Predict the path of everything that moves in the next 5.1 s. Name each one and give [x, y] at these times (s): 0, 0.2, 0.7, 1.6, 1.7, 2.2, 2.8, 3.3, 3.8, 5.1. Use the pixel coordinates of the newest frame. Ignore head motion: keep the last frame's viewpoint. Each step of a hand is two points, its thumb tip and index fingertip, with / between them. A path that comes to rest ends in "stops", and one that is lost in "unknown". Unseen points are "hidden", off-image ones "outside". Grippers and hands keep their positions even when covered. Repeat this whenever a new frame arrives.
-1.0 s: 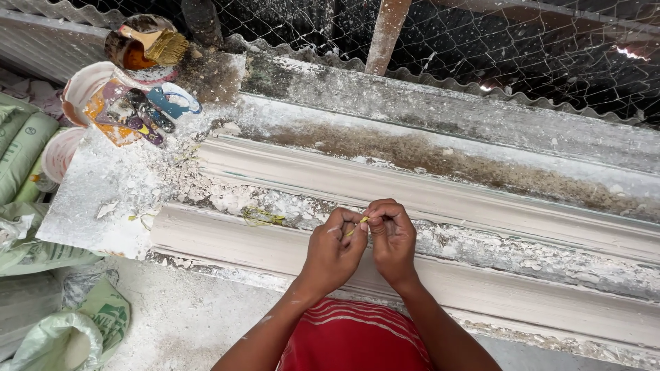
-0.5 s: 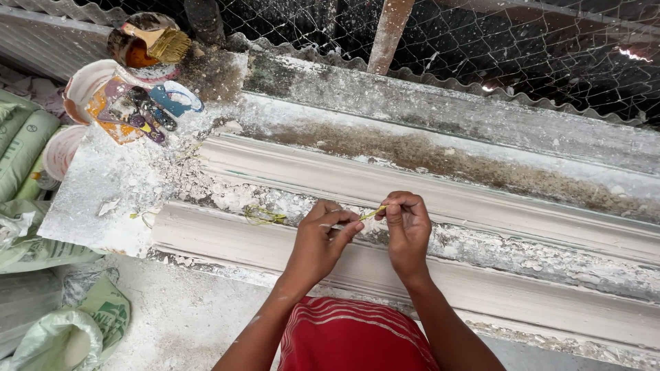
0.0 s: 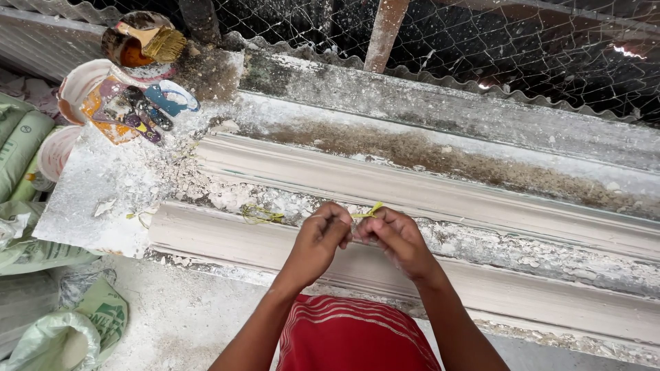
short yellow string: [368, 212] [372, 226] [354, 219] [372, 225] [376, 238] [338, 235] [366, 243] [322, 237] [309, 233] hidden
left hand: [349, 220]/[354, 226] [353, 227]/[353, 240] [340, 219]/[348, 213] [342, 240]/[356, 249] [356, 252]/[370, 263] [339, 217]/[332, 223] [359, 263]/[360, 269] [314, 223]/[308, 222] [297, 243]/[302, 248] [241, 209]/[241, 200]
right hand: [375, 224]/[367, 228] [391, 227]/[389, 239] [377, 219]/[368, 218] [396, 213]/[396, 217] [392, 216]/[392, 219] [363, 245]/[367, 247] [380, 225]/[382, 229] [343, 249]/[349, 252] [334, 228]/[336, 232] [257, 214]/[264, 207]

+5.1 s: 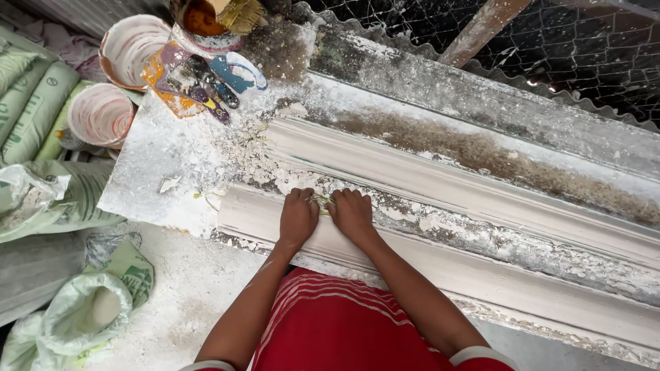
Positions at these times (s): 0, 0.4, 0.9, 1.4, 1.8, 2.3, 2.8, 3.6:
bundle of yellow string loops: [323, 202] [323, 201] [328, 200] [365, 210] [415, 221] [568, 204] outside outside
left hand: [314, 202]/[312, 191] [313, 201]/[310, 191] [319, 202]/[316, 189] [359, 203]/[363, 189] [406, 206]/[410, 194] [575, 187]/[572, 178] outside outside
right hand: [328, 207]/[334, 200] [330, 205]/[336, 201] [339, 206]/[342, 200] [373, 217]/[373, 218] [418, 231]/[415, 231] [550, 211]/[539, 215] outside outside

